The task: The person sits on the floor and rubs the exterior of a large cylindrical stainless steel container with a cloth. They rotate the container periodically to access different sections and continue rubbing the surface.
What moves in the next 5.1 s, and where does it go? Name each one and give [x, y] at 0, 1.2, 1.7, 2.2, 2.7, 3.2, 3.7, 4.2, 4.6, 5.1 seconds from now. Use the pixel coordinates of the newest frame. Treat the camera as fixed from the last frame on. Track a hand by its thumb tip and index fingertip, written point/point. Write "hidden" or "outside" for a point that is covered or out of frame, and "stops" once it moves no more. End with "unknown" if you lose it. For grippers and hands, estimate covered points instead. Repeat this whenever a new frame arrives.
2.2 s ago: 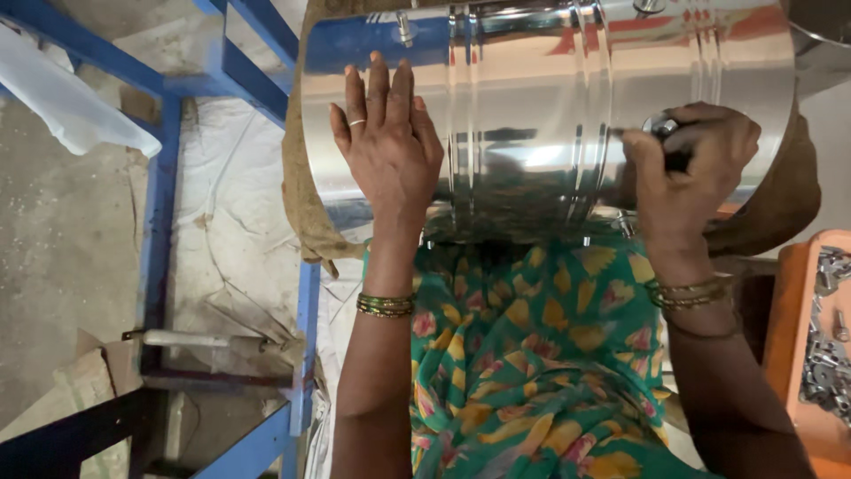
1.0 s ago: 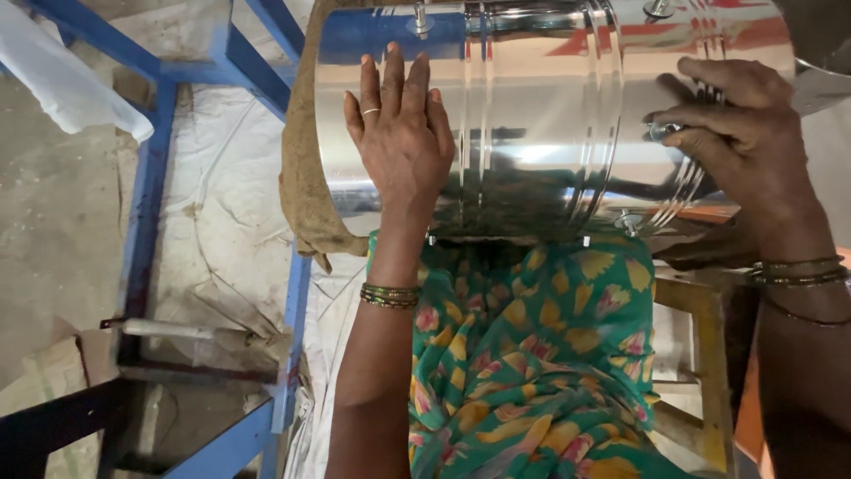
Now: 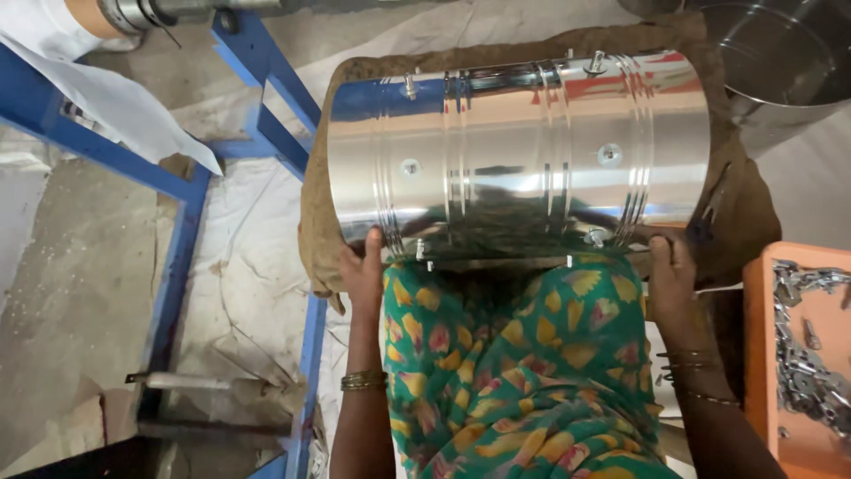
large stainless steel cylinder with bolts: [519, 160] [519, 161] [519, 149] [519, 145] [517, 165] [522, 188] [519, 159] [518, 150] stops
left hand: [375, 230]/[368, 234] [435, 155]/[418, 128] [417, 154]/[415, 129] [417, 159]/[409, 131] [382, 230]/[327, 211] [357, 263]/[349, 253] [429, 177]/[370, 143] [414, 133]/[410, 114] stops
right hand: [655, 229]/[638, 222] [685, 163]/[698, 122] [606, 158]/[607, 152] [601, 162]/[611, 160] [650, 220]/[716, 186] [688, 251]/[667, 250] [690, 135]/[699, 112] [599, 160]/[603, 143] [602, 154]/[614, 154] [594, 155]/[616, 149]

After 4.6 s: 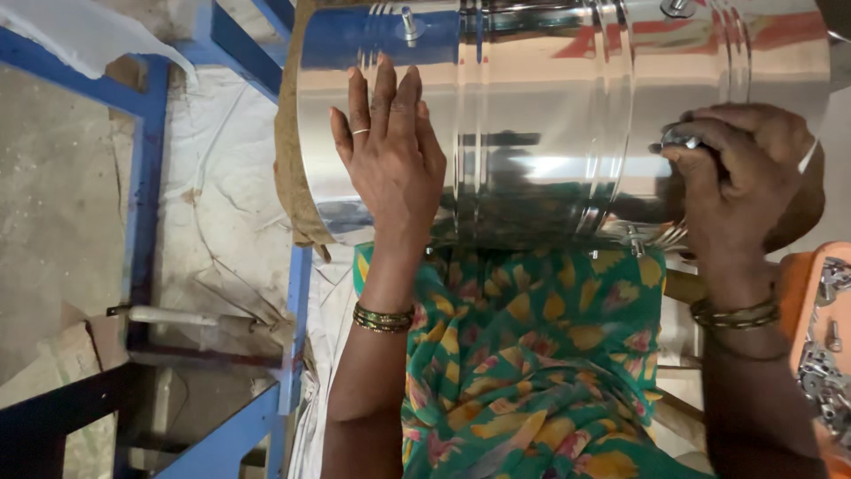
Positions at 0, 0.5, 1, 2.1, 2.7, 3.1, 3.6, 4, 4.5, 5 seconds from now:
large stainless steel cylinder with bolts: [558, 122] [554, 129] [556, 128] [557, 164] [572, 146] [556, 139] [562, 125] [556, 133] [557, 133] [558, 144]
left hand: [418, 104]/[413, 72] [417, 105]/[410, 74] [418, 106]/[412, 75] [359, 252]/[353, 239] [399, 152]/[303, 123] [427, 119]/[410, 81] [431, 114]/[411, 76] [430, 120]/[410, 83] stops
right hand: [669, 143]/[684, 143] [657, 144]/[691, 139] [664, 139]/[675, 128] [714, 272]/[711, 247] [820, 166]/[785, 177] [763, 168]/[828, 124] [661, 152]/[690, 146] [673, 164]/[678, 151] [676, 175]/[680, 156] [664, 155]/[682, 142]

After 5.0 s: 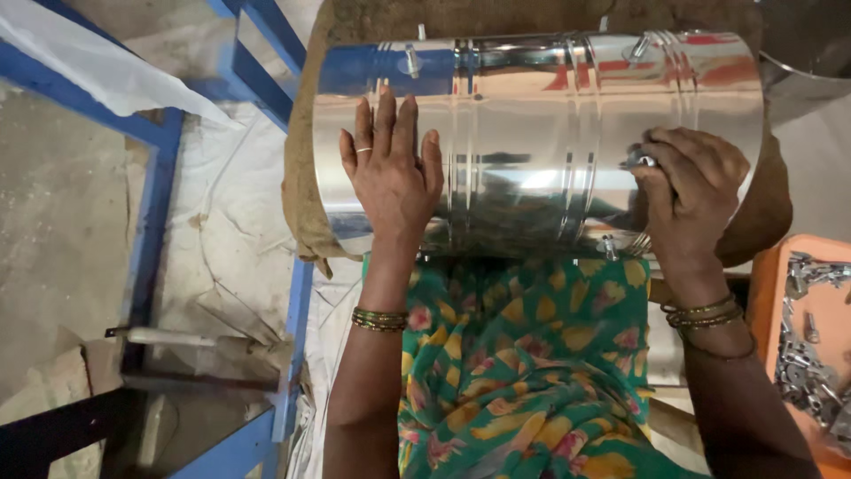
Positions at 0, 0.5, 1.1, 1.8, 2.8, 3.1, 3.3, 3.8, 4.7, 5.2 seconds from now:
large stainless steel cylinder with bolts: [537, 149] [526, 156] [541, 164] [547, 126] stops
left hand: [430, 132]/[410, 98] [350, 229]/[345, 220] [345, 183]/[339, 204] [442, 59]/[414, 31] [435, 67]/[419, 57] [433, 65]/[418, 56] stops
right hand: [629, 159]/[644, 149] [681, 225]/[682, 221] [737, 177]/[752, 152] [721, 158]/[765, 111] [648, 150]/[662, 128] [656, 153]/[663, 138] [637, 133]/[668, 130] [676, 147]/[668, 131] [670, 160]/[671, 141] [672, 155]/[670, 141]

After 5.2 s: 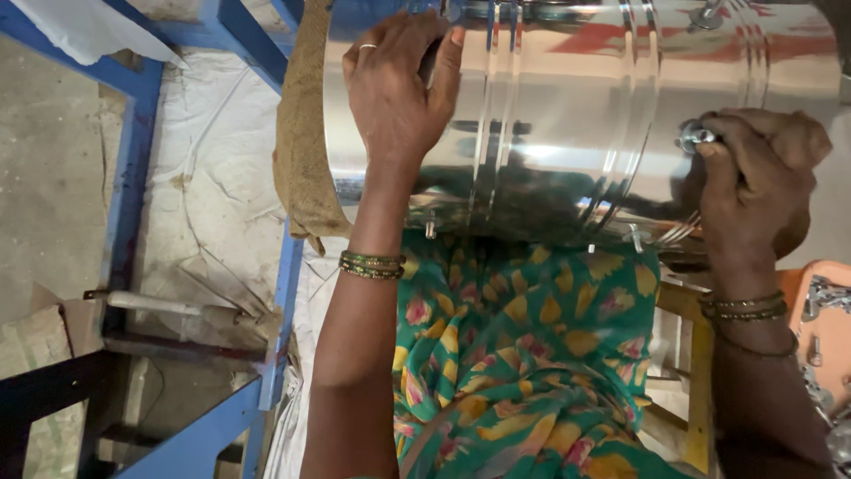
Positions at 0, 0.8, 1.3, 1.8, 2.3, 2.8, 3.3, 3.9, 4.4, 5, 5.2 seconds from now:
large stainless steel cylinder with bolts: [578, 114] [565, 153] [576, 188] [569, 138] [572, 130] [581, 122] [570, 141] [572, 171] [588, 152] [581, 128] [584, 130]
left hand: [455, 35]/[441, 27] [353, 224]/[364, 247] [329, 210]/[328, 202] [465, 123]/[426, 73] [438, 89]/[425, 49] [439, 92]/[426, 51] [441, 128]/[400, 79] [346, 233]/[346, 221] [363, 136]/[330, 125] [356, 114]/[343, 116] [357, 122]/[344, 116]
right hand: [708, 159]/[708, 143] [713, 267]/[703, 255] [779, 243]/[805, 209] [765, 172]/[825, 125] [689, 171]/[697, 138] [686, 165]/[693, 150] [692, 182]/[726, 155] [752, 264]/[727, 254] [779, 175]/outside [716, 147]/[714, 127] [702, 147]/[703, 138]

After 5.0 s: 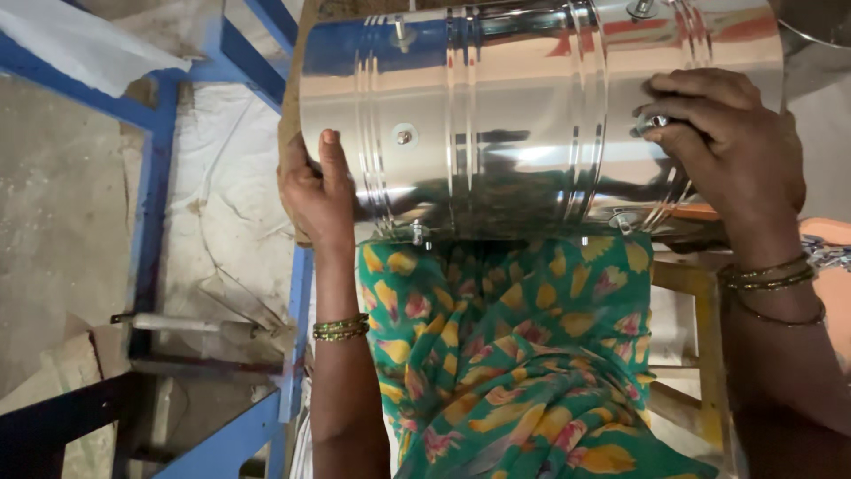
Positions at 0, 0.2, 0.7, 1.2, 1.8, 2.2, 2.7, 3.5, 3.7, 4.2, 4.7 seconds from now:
left hand: [329, 130]/[321, 133] [330, 136]/[320, 133] [328, 190]/[328, 185] [342, 248]/[341, 237] [309, 174]/[318, 170] [308, 176]/[322, 185] [313, 172]/[323, 172] [361, 241]/[371, 233] [343, 249]/[351, 249] [299, 157]/[312, 162] [293, 158]/[314, 174]
right hand: [661, 127]/[659, 109] [651, 129]/[652, 120] [669, 150]/[720, 117] [716, 214]/[695, 220] [676, 124]/[711, 75] [645, 134]/[653, 124] [657, 133]/[669, 135] [727, 163]/[742, 136] [729, 200]/[722, 198] [713, 137]/[769, 65] [639, 135]/[645, 130]

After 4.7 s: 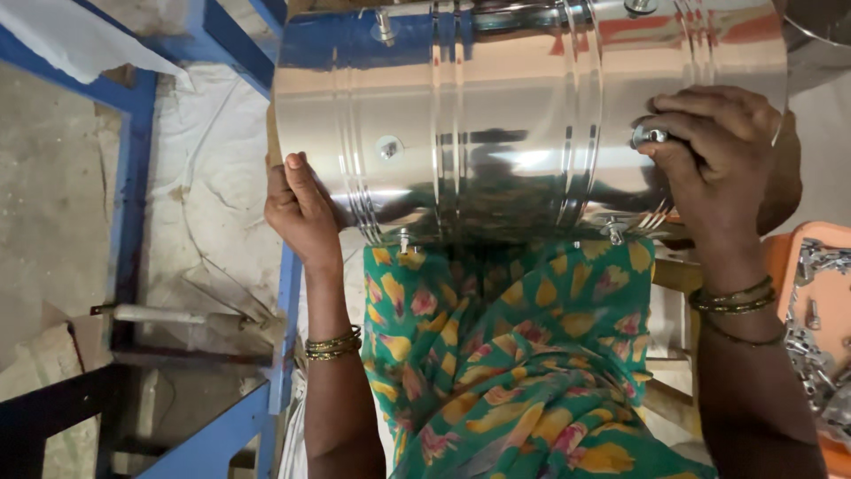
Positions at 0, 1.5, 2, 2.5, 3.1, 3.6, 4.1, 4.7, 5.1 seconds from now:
large stainless steel cylinder with bolts: [529, 120] [533, 144] [537, 119] [535, 123] [536, 138] [549, 123] [547, 120] [546, 123] [541, 125]
left hand: [289, 155]/[310, 170] [290, 187]/[298, 178] [295, 149]/[309, 155] [295, 158]/[309, 159] [332, 241]/[348, 243] [306, 143]/[313, 147] [305, 147]/[321, 150] [303, 160]/[317, 165] [304, 161]/[318, 164]
right hand: [645, 139]/[651, 134] [751, 170]/[737, 163] [646, 135]/[653, 126] [648, 135]/[656, 128] [721, 237]/[685, 241] [759, 151]/[812, 107] [670, 204]/[684, 181] [669, 146]/[672, 143] [650, 145]/[665, 142]

